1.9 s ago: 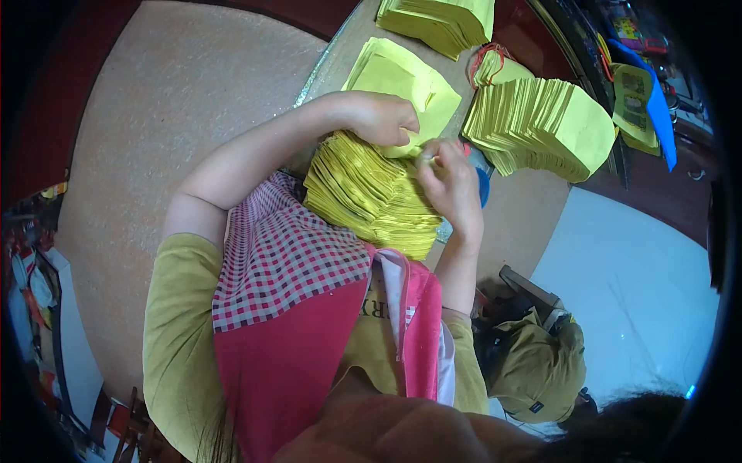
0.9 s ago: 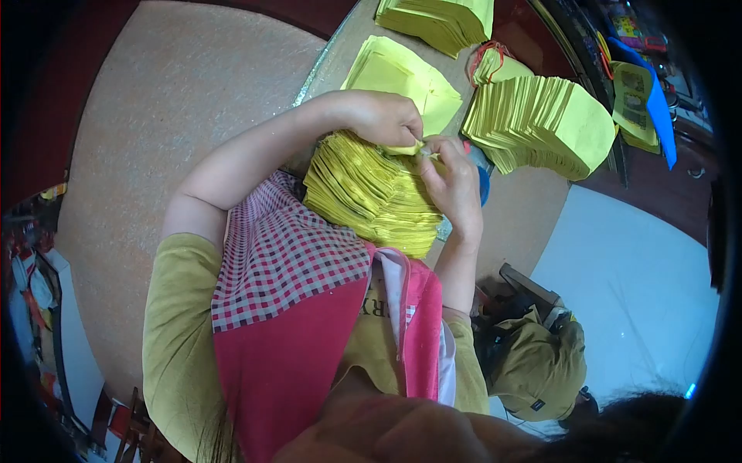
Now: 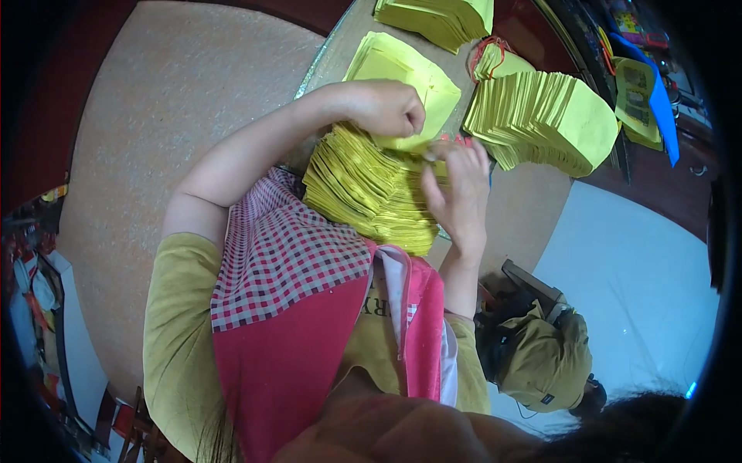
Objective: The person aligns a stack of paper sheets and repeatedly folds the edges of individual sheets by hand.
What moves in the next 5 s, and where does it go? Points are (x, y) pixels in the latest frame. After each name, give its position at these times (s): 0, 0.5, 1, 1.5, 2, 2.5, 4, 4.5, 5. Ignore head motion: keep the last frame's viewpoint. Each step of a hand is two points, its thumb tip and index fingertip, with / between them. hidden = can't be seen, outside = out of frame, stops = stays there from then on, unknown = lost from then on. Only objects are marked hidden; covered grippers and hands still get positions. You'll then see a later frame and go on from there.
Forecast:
yellow paper sheet: (405, 141) (406, 79) hidden hidden hidden hidden hidden hidden hidden
yellow paper sheet: hidden (402, 146) (406, 145) (410, 85) hidden hidden hidden hidden hidden
yellow paper sheet: hidden hidden hidden (404, 148) (407, 151) (404, 78) hidden hidden hidden
yellow paper sheet: hidden hidden hidden hidden hidden hidden (407, 148) (409, 85) hidden
left hand: (409, 135)/(411, 133) (402, 143)/(407, 133) (404, 138)/(409, 138) (403, 147)/(410, 140) (406, 150)/(406, 147) (405, 141)/(407, 135) (408, 144)/(405, 141) (403, 143)/(408, 138) (407, 132)/(405, 131)
right hand: (432, 160)/(437, 149) (416, 157)/(428, 146) (426, 158)/(435, 152) (416, 155)/(427, 147) (428, 160)/(437, 154) (414, 161)/(427, 154) (430, 158)/(438, 152) (416, 164)/(425, 157) (430, 159)/(437, 152)

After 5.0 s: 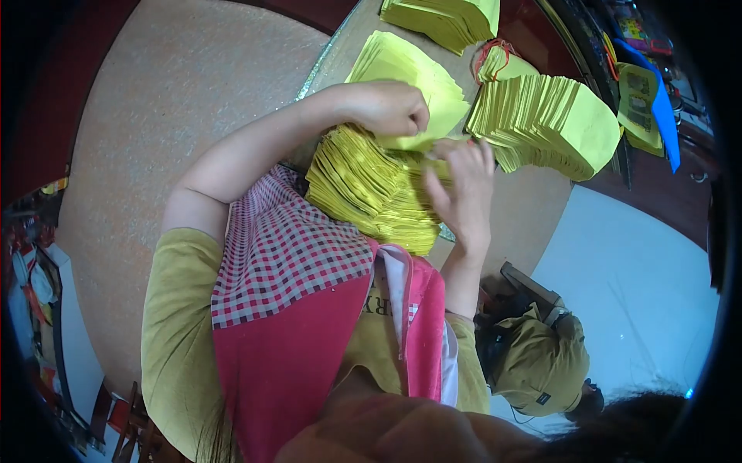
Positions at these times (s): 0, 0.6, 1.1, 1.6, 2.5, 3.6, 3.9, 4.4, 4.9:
yellow paper sheet: (408, 141) (414, 84) hidden hidden hidden hidden hidden hidden hidden
yellow paper sheet: hidden (403, 146) (418, 142) (413, 83) hidden hidden hidden hidden hidden
left hand: (412, 132)/(410, 130) (406, 138)/(411, 132) (414, 137)/(416, 134) (402, 145)/(406, 138) (404, 139)/(410, 131) (403, 140)/(408, 133) (407, 148)/(407, 147) stops
right hand: (435, 160)/(442, 153) (411, 173)/(420, 167) (427, 175)/(431, 160) (418, 163)/(428, 155) (414, 161)/(424, 150) (415, 166)/(422, 163) (432, 154)/(440, 147) (420, 161)/(428, 151) (428, 152)/(437, 147)

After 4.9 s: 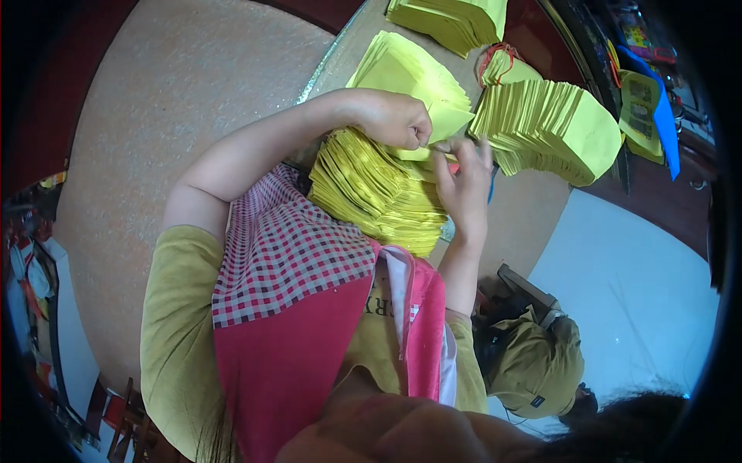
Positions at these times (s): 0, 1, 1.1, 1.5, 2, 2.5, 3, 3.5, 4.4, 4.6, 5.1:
yellow paper sheet: (413, 153) (418, 72) (418, 72) (418, 72) hidden hidden hidden hidden hidden hidden hidden
yellow paper sheet: hidden (416, 151) (406, 142) (407, 153) (434, 119) (425, 82) (425, 82) (425, 82) hidden hidden hidden
yellow paper sheet: hidden hidden hidden hidden hidden (404, 145) (402, 145) (417, 149) (423, 89) hidden hidden
yellow paper sheet: hidden hidden hidden hidden hidden hidden hidden hidden (405, 156) (410, 151) (427, 85)
left hand: (410, 148)/(407, 145) (417, 155)/(409, 141) (408, 148)/(410, 135) (411, 149)/(409, 145) (437, 115)/(435, 108) (403, 134)/(395, 130) (416, 136)/(407, 138) (415, 142)/(405, 140) (406, 153)/(403, 151) (408, 146)/(409, 145) (410, 146)/(414, 140)
right hand: (431, 154)/(441, 150) (413, 165)/(429, 154) (420, 157)/(431, 152) (425, 151)/(437, 147) (412, 175)/(431, 152) (413, 172)/(428, 156) (420, 165)/(432, 155) (443, 157)/(452, 150) (423, 154)/(433, 155) (435, 160)/(442, 153) (420, 164)/(432, 152)

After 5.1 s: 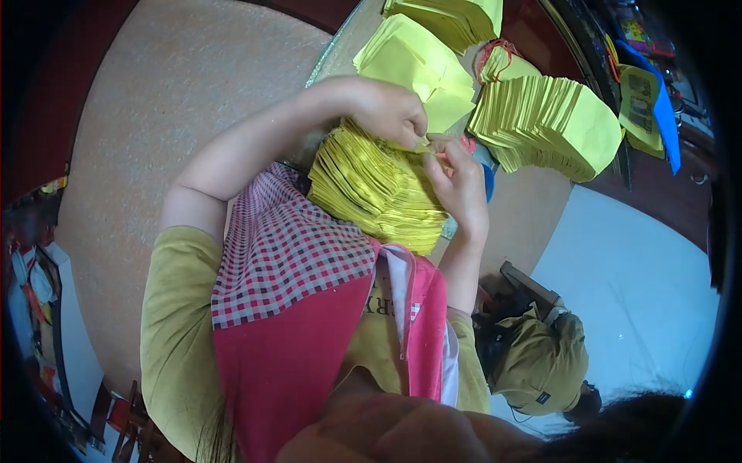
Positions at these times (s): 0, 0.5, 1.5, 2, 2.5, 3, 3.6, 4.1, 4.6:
yellow paper sheet: (408, 147) (407, 152) (421, 79) hidden hidden hidden hidden hidden hidden
yellow paper sheet: hidden hidden (404, 150) (443, 88) (443, 88) hidden hidden hidden hidden
yellow paper sheet: hidden hidden hidden (399, 142) (402, 152) (426, 119) (418, 80) hidden hidden
yellow paper sheet: hidden hidden hidden hidden hidden (396, 149) (406, 151) (424, 81) hidden
left hand: (409, 145)/(413, 138) (407, 146)/(409, 143) (406, 148)/(403, 145) (421, 131)/(423, 129) (405, 150)/(405, 146) (427, 109)/(430, 108) (405, 146)/(404, 144) stops
right hand: (420, 162)/(431, 150) (424, 154)/(437, 148) (424, 148)/(436, 142) (413, 168)/(424, 156) (421, 146)/(433, 141) (414, 170)/(420, 156) (428, 150)/(438, 145) (416, 160)/(426, 151) (427, 151)/(436, 145)

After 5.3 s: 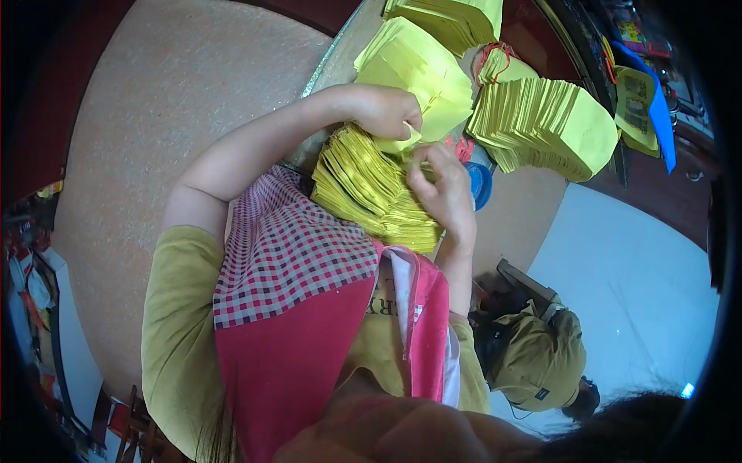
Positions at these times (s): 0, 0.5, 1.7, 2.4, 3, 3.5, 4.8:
yellow paper sheet: hidden hidden (424, 121) (426, 90) hidden hidden hidden
yellow paper sheet: hidden hidden hidden (402, 153) (431, 89) hidden hidden
yellow paper sheet: hidden hidden hidden hidden (407, 147) (396, 150) (406, 128)
left hand: (404, 142)/(412, 134) (413, 139)/(415, 139) (449, 97)/(451, 90) (404, 149)/(405, 145) (403, 140)/(411, 138) (407, 148)/(409, 139) (437, 110)/(445, 106)
right hand: (413, 165)/(421, 159) (428, 164)/(432, 155) (408, 174)/(412, 166) (424, 149)/(436, 146) (414, 165)/(423, 153) (408, 171)/(417, 161) (412, 159)/(419, 152)

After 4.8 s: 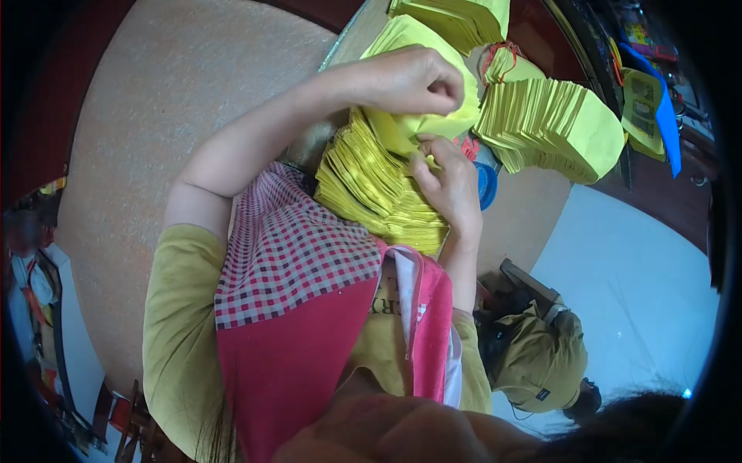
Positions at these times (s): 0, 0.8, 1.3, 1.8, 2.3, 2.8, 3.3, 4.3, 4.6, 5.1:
yellow paper sheet: hidden (414, 143) (433, 93) hidden hidden hidden hidden hidden hidden hidden
yellow paper sheet: hidden hidden (410, 147) (413, 152) (434, 93) hidden hidden hidden hidden hidden
yellow paper sheet: hidden hidden hidden hidden (413, 149) (411, 156) (456, 105) hidden hidden hidden
yellow paper sheet: hidden hidden hidden hidden hidden hidden (407, 146) (429, 131) (434, 98) hidden
left hand: (443, 110)/(452, 106) (415, 145)/(413, 144) (406, 148)/(412, 144) (413, 151)/(417, 151) (408, 156)/(412, 149) (416, 152)/(414, 150) (440, 134)/(438, 127) (453, 119)/(456, 111) (407, 150)/(409, 146) (414, 148)/(415, 146)
right hand: (417, 159)/(424, 152) (439, 162)/(443, 154) (424, 160)/(432, 152) (440, 161)/(446, 156) (425, 161)/(435, 155) (437, 155)/(446, 151) (426, 170)/(434, 161) (412, 177)/(421, 166) (418, 165)/(424, 160) (439, 162)/(448, 157)

